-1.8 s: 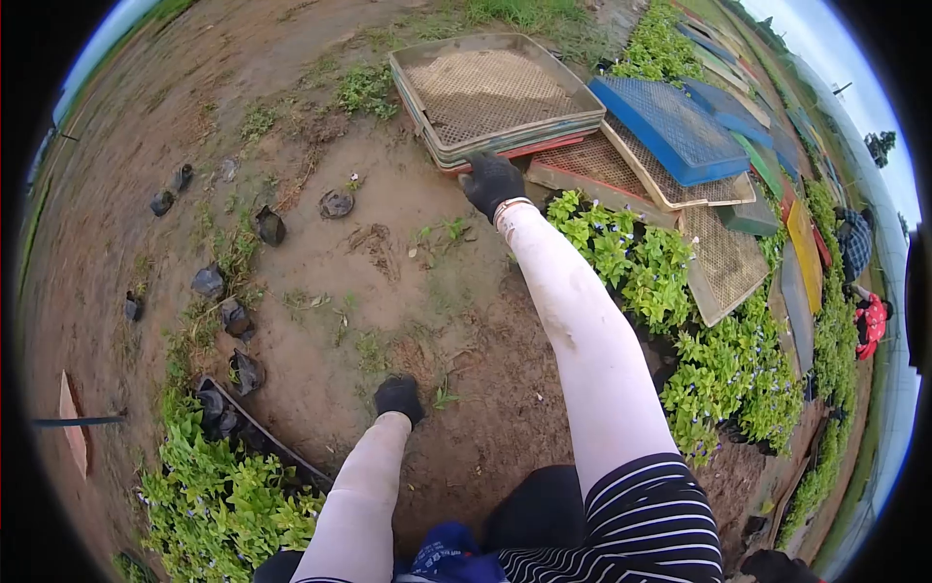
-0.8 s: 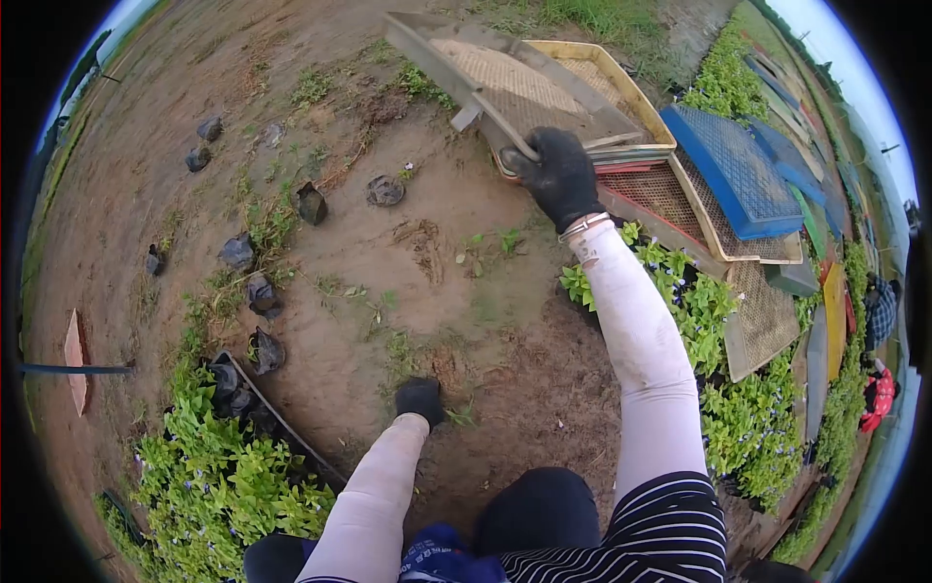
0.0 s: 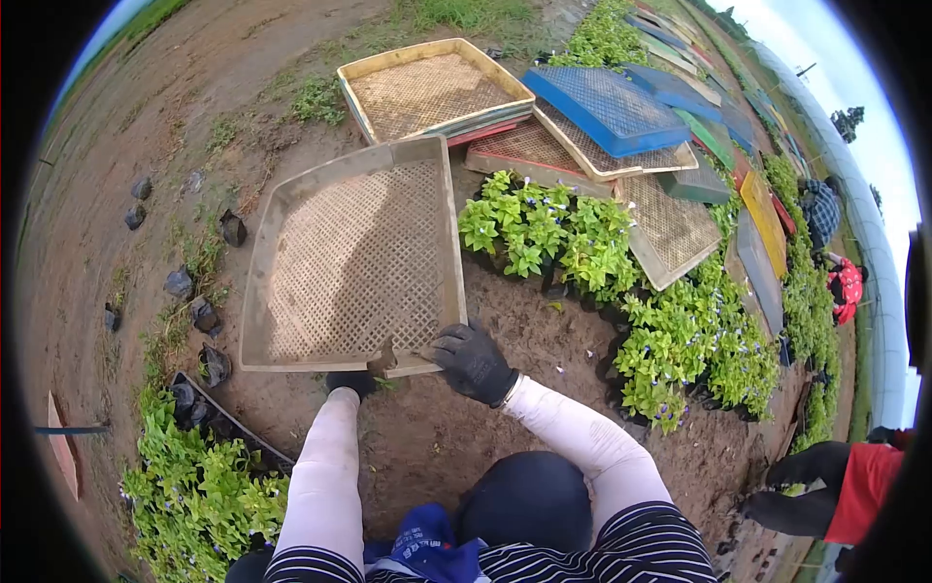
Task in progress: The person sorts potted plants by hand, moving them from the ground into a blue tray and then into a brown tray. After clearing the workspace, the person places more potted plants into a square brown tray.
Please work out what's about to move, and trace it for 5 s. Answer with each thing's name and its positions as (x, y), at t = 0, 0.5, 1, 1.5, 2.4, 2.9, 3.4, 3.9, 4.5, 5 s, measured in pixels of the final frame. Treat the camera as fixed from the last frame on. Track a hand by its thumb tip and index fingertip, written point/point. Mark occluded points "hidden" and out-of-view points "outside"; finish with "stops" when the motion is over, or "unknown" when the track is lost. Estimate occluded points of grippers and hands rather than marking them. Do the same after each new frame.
brown mesh tray with broken rim: (357, 262) (397, 362) (435, 375) (437, 368) (437, 368) (437, 368) (437, 368) (437, 368) (437, 368) hidden
cream square mesh tray: (619, 149) (619, 149) (619, 149) (619, 149) (649, 183) (638, 190) (730, 187) (571, 319) (467, 364) (456, 388)
blue mesh tray: (607, 108) (607, 108) (607, 108) (607, 108) (657, 134) (630, 134) (633, 155) (635, 186) stops
left hand: (380, 373)/(367, 359) (448, 469)/(441, 451) (450, 425)/(439, 391) (448, 405)/(447, 375) (451, 413)/(448, 368) (449, 409)/(447, 369) (445, 413)/(448, 369) (386, 333)/(406, 334) (439, 460)/(436, 450) (363, 450)/(347, 446)
right hand: (444, 371)/(428, 355) (501, 435)/(498, 431) (555, 427)/(551, 423) (593, 288)/(595, 274) (670, 221)/(674, 217) (627, 206)/(620, 216) (799, 214)/(799, 196) (716, 370)/(714, 342) (557, 379)/(563, 359) (556, 385)/(559, 364)

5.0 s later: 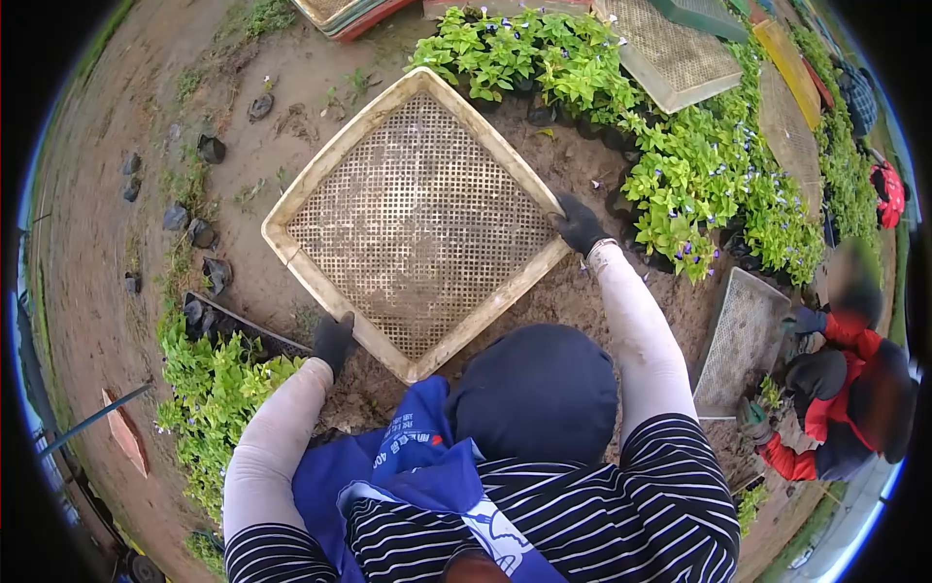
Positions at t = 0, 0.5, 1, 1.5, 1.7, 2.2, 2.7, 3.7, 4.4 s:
cream square mesh tray: (418, 222) (439, 251) (516, 225) stops
potted plant with purple flowers: hidden (654, 204) (654, 204) (662, 211) (525, 287) (459, 351) (452, 351) (438, 358) (438, 358)
leafy plant in black pot: hidden (675, 252) (675, 252) (675, 252) (675, 252) (683, 252) (686, 256) (468, 299) (463, 322)
left hand: (351, 315)/(339, 315) (353, 338)/(349, 334) (396, 298)/(392, 292) (400, 315)/(398, 305) (404, 313)/(403, 305) (464, 332)/(469, 317) (466, 343)/(472, 326) (450, 274)/(453, 266) (467, 322)/(457, 312)
right hand: (551, 216)/(551, 192) (563, 283)/(564, 264) (620, 242)/(645, 212) (618, 222)/(624, 224) (514, 284)/(511, 266) (648, 249)/(666, 235) (658, 240)/(660, 240) (488, 301)/(482, 291) (674, 248)/(678, 249)

